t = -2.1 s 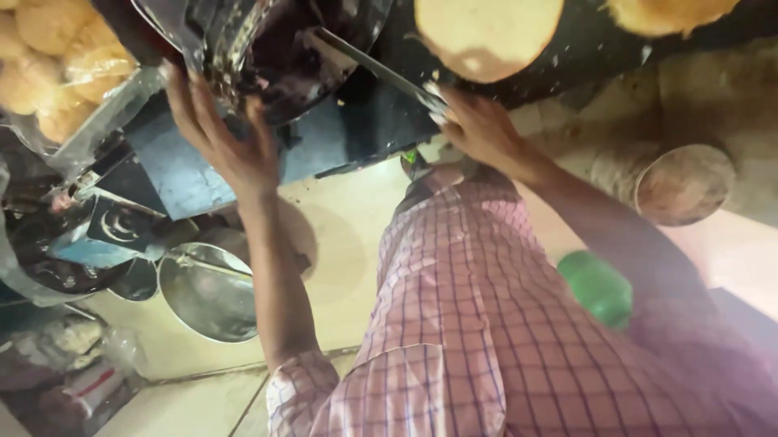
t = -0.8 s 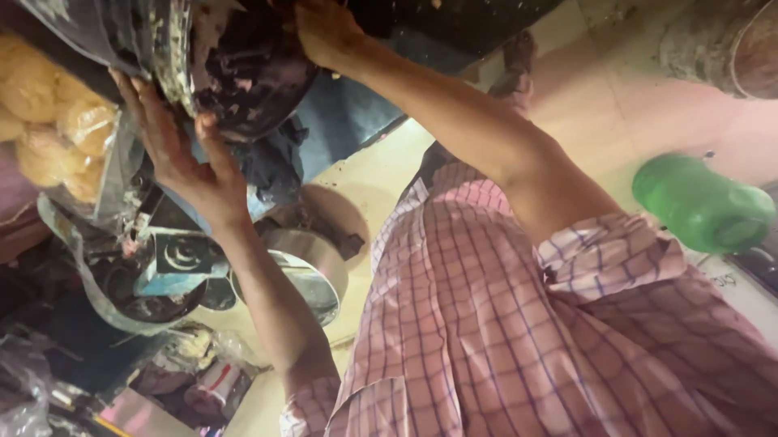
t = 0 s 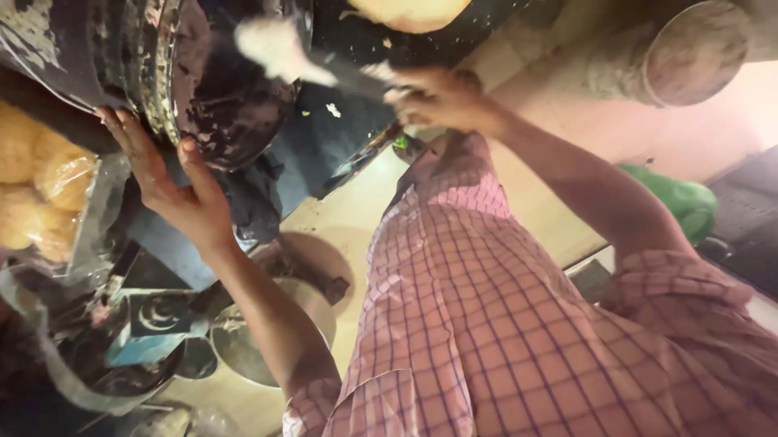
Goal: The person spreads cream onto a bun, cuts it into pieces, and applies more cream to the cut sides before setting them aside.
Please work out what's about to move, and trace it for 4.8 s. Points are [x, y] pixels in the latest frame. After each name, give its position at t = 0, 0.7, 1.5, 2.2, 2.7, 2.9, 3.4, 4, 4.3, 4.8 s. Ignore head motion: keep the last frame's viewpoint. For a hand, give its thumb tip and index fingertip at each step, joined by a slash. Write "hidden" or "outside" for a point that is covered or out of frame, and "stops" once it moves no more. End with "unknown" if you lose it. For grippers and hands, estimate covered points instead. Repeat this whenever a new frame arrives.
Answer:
long spreading knife with orange handle: [359, 81] [377, 45] [398, 5] [435, 35] [330, 61] [294, 69] [414, 17] outside outside outside
left hand: [182, 139]/[119, 110] [166, 155]/[106, 135] [172, 162]/[115, 145] [181, 157]/[125, 143] [180, 137]/[127, 118] [179, 136]/[123, 119] [172, 148]/[118, 129] [179, 163]/[129, 150] [178, 167]/[127, 157] [178, 165]/[131, 156]
right hand: [396, 104]/[382, 88] [462, 2]/outside [444, 29]/[436, 19] [484, 65]/[464, 39] [242, 66]/[240, 58] [279, 77]/[294, 81] [460, 58]/[449, 36] [529, 7]/outside outside [516, 15]/outside

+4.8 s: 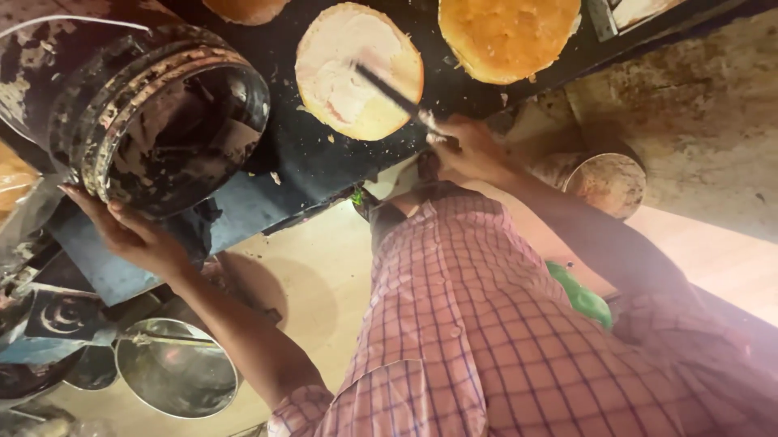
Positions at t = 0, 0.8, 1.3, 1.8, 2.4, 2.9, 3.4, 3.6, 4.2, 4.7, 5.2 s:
long spreading knife with orange handle: [405, 103] [383, 117] [421, 128] [392, 126] [230, 118] [292, 158] [378, 139] [409, 98] [400, 100] [351, 142] [385, 131]
right hand: [434, 138]/[430, 123] [429, 130]/[416, 123] [466, 142]/[444, 129] [427, 155]/[416, 139] [210, 131]/[217, 124] [332, 172]/[331, 174] [415, 184]/[404, 160] [446, 154]/[433, 119] [429, 150]/[425, 136] [378, 179]/[377, 169] [403, 182]/[396, 163]

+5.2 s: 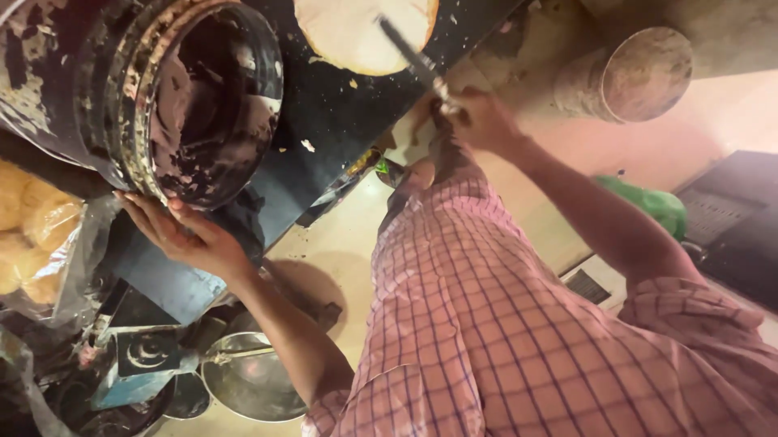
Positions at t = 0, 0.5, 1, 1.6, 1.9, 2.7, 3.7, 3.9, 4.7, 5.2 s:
long spreading knife with orange handle: [417, 63] [437, 19] [409, 32] [326, 58] [271, 91] [310, 127] [344, 22] outside outside [364, 7]
left hand: [173, 206]/[134, 193] [169, 199]/[130, 184] [175, 206]/[138, 196] [179, 222]/[137, 225] [172, 217]/[138, 211] [175, 212]/[138, 206] [183, 217]/[156, 210] [179, 214]/[151, 207] [175, 207]/[141, 201] [173, 206]/[138, 201]
right hand: [448, 115]/[436, 95] [473, 66]/[459, 40] [441, 73]/[439, 60] [359, 85]/[355, 74] [322, 126]/[314, 107] [349, 143]/[344, 145] [396, 45]/[372, 25] [411, 6]/outside [398, 23]/outside [389, 46]/[385, 22]

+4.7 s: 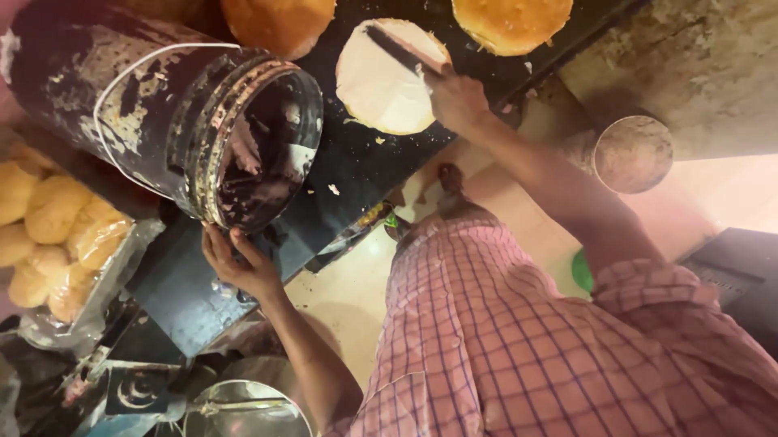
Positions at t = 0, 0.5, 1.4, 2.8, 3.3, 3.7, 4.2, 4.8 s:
long spreading knife with orange handle: [408, 59] [415, 82] [396, 161] [282, 191] stops
round golden bun top half: hidden hidden hidden outside [450, 16] [382, 87] [380, 92] [388, 82]
left hand: [233, 232]/[206, 223] [233, 231]/[205, 223] [234, 240]/[199, 236] [422, 160]/[399, 140] [374, 92]/[399, 72] [358, 117]/[317, 119] [358, 116]/[311, 120] [368, 84]/[336, 64]
right hand: [440, 97]/[424, 73] [430, 114]/[428, 96] [431, 173]/[414, 146] outside outside [433, 93]/[427, 65] [423, 103]/[431, 56] [417, 131]/[407, 80]

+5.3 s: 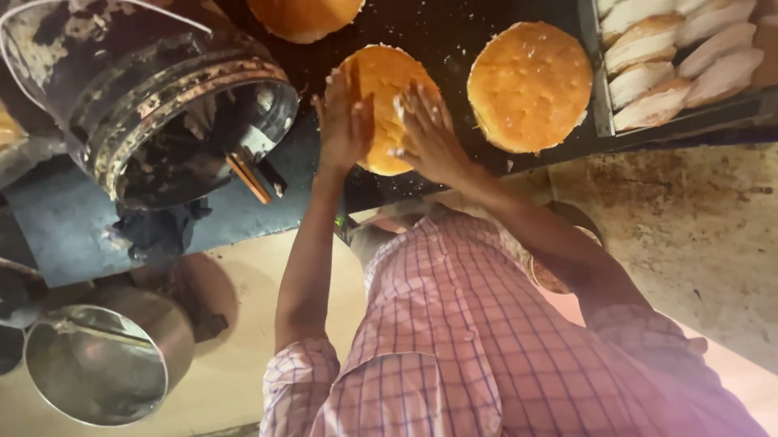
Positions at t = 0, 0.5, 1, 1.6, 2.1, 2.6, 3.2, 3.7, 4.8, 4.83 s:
left hand: [359, 107]/[338, 75] [314, 142]/[309, 123] [324, 122]/[325, 105] [270, 221]/[257, 200] [264, 231]/[242, 212] [254, 237]/[231, 217] [249, 241]/[226, 221] [297, 206]/[274, 179] [181, 215]/[182, 212] [160, 214]/[164, 213]
right hand: [392, 154]/[401, 97] [353, 111]/[348, 68] [414, 45]/[418, 33] [355, 38]/[357, 34] [324, 83]/[338, 82] [336, 128]/[353, 130] [231, 120]/[248, 82] [333, 164]/[316, 149] [366, 160]/[366, 152] [354, 156]/[353, 152]

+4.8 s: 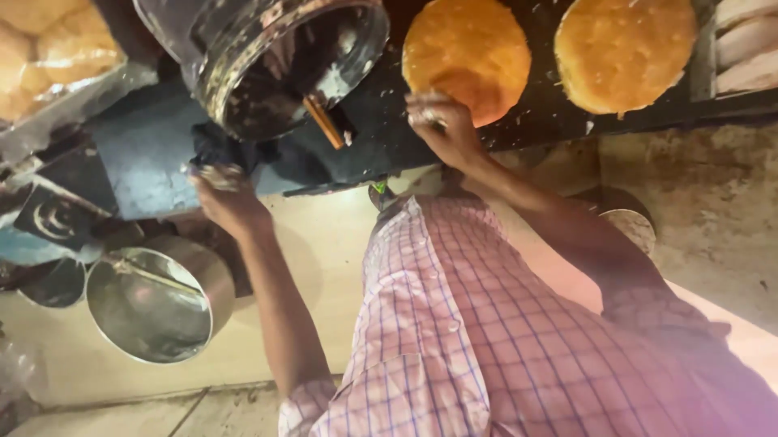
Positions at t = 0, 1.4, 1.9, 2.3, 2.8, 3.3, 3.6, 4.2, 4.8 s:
long spreading knife with orange handle: [306, 100] [306, 100] [306, 100] [306, 100] [306, 100] [306, 100] [263, 99] [286, 132] [307, 120]
round golden bun top half: [467, 59] [467, 59] [470, 58] [462, 47] [464, 23] [421, 40] stops
left hand: [218, 170]/[221, 170] [369, 157]/[361, 134] [418, 55]/[416, 62] [408, 114]/[394, 109] [356, 172]/[341, 160] [221, 166]/[194, 159] [212, 152]/[172, 140] [204, 128]/[155, 112] [204, 132]/[174, 110]
right hand: [412, 124]/[411, 119] [504, 99]/[511, 97] [513, 64]/[512, 61] [499, 48]/[521, 14] [419, 42]/outside [293, 125]/[290, 89] [274, 125]/[265, 92] [323, 174]/[318, 162] [339, 153]/[339, 163]

